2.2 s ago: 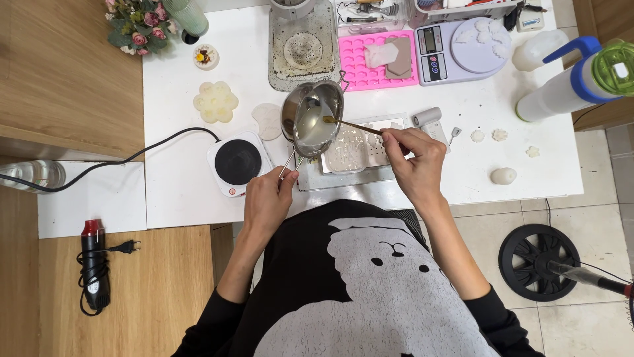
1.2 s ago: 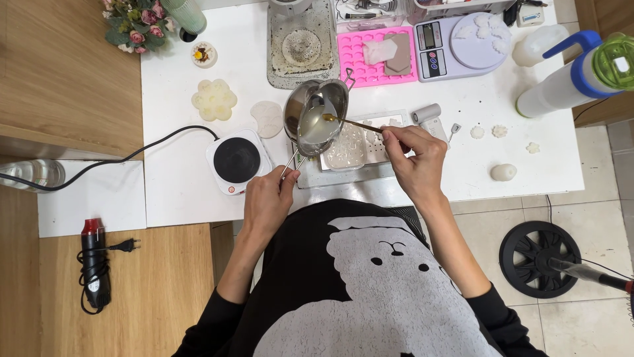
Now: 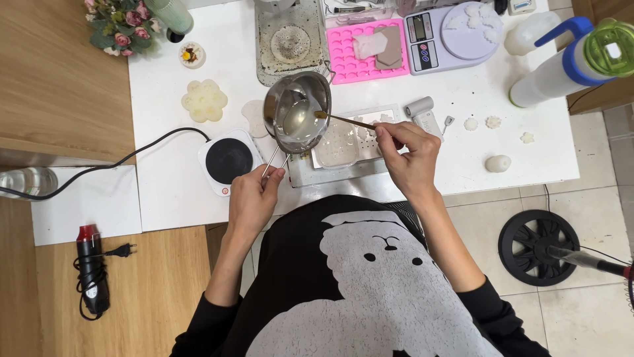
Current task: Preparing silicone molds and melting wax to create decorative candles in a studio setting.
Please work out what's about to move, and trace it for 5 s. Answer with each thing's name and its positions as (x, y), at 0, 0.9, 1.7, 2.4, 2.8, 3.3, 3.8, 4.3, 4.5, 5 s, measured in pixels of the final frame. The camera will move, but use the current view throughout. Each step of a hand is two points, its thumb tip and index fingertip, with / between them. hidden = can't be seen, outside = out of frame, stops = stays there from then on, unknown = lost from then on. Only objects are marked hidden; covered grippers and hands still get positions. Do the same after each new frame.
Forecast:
steel melting pot with wire handle: (297, 112) (299, 111) (296, 110) (303, 109) (304, 111) (305, 110) (295, 107) (291, 101) (288, 100) (294, 99)
long gold spoon: (350, 121) (352, 121) (357, 119) (366, 119) (363, 120) (364, 119) (382, 132) (382, 140) (371, 142) (372, 140)
right hand: (380, 126)/(377, 123) (382, 127)/(379, 121) (391, 125)/(387, 122) (397, 126)/(393, 124) (394, 125)/(390, 123) (394, 124)/(392, 123) (419, 140)/(414, 140) (415, 145)/(413, 147) (403, 147)/(400, 144) (400, 151)/(397, 149)

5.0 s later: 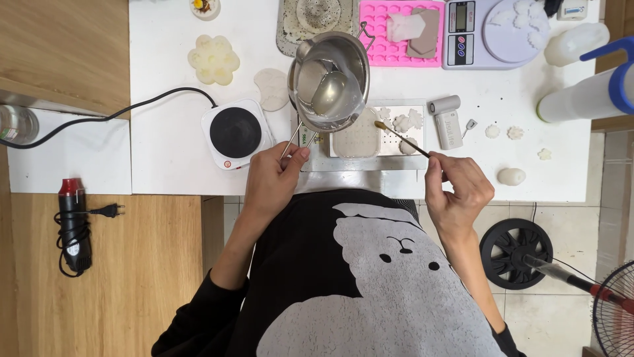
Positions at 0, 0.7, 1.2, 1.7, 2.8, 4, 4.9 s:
steel melting pot with wire handle: (329, 81) (321, 81) (334, 92) (333, 92) (332, 91) (343, 94) (328, 87)
left hand: (307, 148)/(303, 160) (304, 151)/(300, 161) (313, 153)/(305, 160) (312, 154)/(307, 160) (310, 154)/(302, 163) (319, 158)/(313, 165) (310, 150)/(310, 165)
right hand: (435, 158)/(431, 155) (453, 155)/(451, 153) (455, 157)/(451, 155) (454, 156)/(450, 153) (459, 156)/(454, 154) (459, 156)/(455, 153) (464, 155)/(458, 155)

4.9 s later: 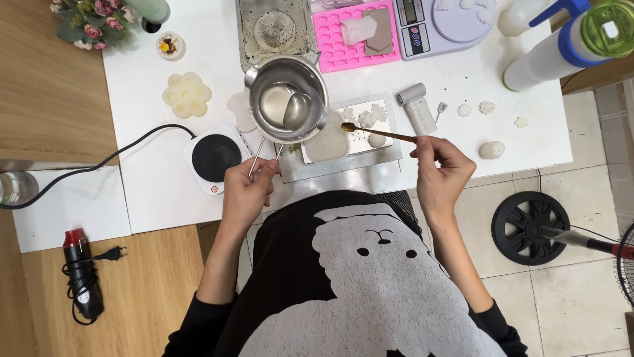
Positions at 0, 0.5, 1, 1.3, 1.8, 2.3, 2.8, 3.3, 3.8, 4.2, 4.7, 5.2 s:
steel melting pot with wire handle: (286, 99) (271, 102) (255, 115) (215, 132) (202, 157) stops
long gold spoon: (381, 133) (386, 121) (281, 107) (218, 147) stops
left hand: (275, 161)/(279, 174) (264, 160)/(270, 173) (249, 177)/(258, 189) (221, 192)/(233, 200) (216, 200)/(227, 206) (195, 204)/(220, 200) (227, 200)/(236, 190) (241, 199)/(236, 185) (255, 191)/(255, 186) (241, 188)/(244, 178) (233, 180)/(237, 174) (246, 185)/(254, 186)
right hand: (420, 137)/(415, 138) (438, 126)/(425, 129) (306, 100)/(308, 117) (268, 121)/(274, 110) (308, 130)/(306, 123) (330, 132)/(324, 125) (380, 124)/(373, 119) (395, 133)/(388, 128) (393, 134)/(387, 128) (396, 137)/(390, 132) (400, 135)/(394, 129) (416, 137)/(411, 130)

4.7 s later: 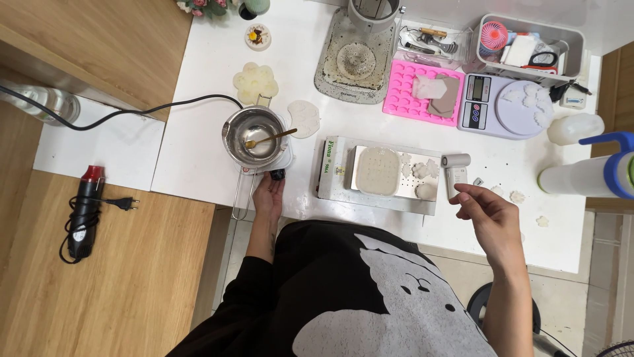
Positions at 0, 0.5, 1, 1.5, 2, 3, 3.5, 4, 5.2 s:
small round white wax piece: (424, 191) (424, 191) (424, 191) (424, 191) (441, 191) (456, 139) (432, 139) stops
translucent white wax sheet: (429, 88) (429, 88) (429, 88) (429, 88) (429, 88) (429, 88) (429, 88) (432, 90) (588, 137)
left hand: (267, 174)/(271, 170) (278, 183)/(283, 186) (300, 206)/(296, 217) (320, 223)/(319, 212) (370, 215)/(370, 205) (422, 219)/(423, 225) (381, 227)/(382, 221) (379, 219)/(384, 213) (570, 168)/(561, 141)
right hand: (461, 195)/(454, 188) (476, 203)/(471, 194) (469, 228)/(466, 220) (439, 207)/(444, 193) (444, 202)/(453, 187) (457, 149)/(460, 133) (450, 105)/(463, 83) (436, 108)/(445, 70) outside

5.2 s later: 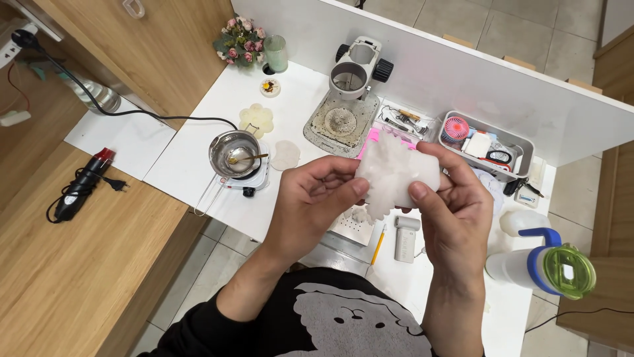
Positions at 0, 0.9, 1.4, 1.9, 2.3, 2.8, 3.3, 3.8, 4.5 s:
translucent white wax sheet: (394, 176) (223, 158) (235, 147) (240, 158) stops
left hand: (361, 185)/(368, 170) (208, 166)/(209, 161) (229, 145)/(231, 141) (222, 140)/(225, 134) (179, 172)/(173, 182) (213, 202)/(214, 200) (335, 228)/(351, 208) (352, 197)/(356, 136) (334, 191)/(346, 150)
right hand: (414, 187)/(424, 147) (380, 209)/(381, 183) (371, 224)/(372, 206) (366, 222)/(367, 206) (364, 216)/(364, 201) (369, 218)/(371, 227) (343, 236)/(354, 197) (356, 256)/(364, 185) (336, 222)/(341, 163)

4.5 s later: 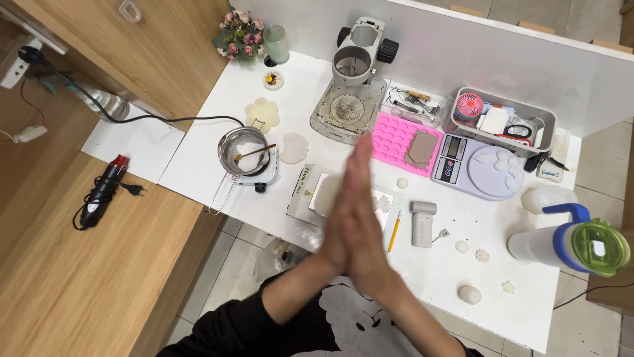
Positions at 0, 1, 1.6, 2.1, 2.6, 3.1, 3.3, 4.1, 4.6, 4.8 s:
small yellow wax flower: (269, 77) (269, 77) (270, 84) (272, 76) (277, 53) (266, 70) (264, 73) (299, 87) (294, 98) (292, 106)
left hand: (342, 186)/(351, 142) (266, 88)/(265, 83) (269, 87)/(267, 82) (276, 57)/(279, 53) (278, 67)/(275, 42) (270, 89)/(259, 52) (248, 72)/(270, 69) (300, 102)/(310, 71) (291, 103)/(307, 97) (289, 111)/(307, 113)
right hand: (346, 218)/(348, 157) (430, 194)/(430, 196) (404, 191)/(408, 192) (398, 186)/(402, 187) (388, 193)/(393, 192) (393, 216)/(398, 214) stops

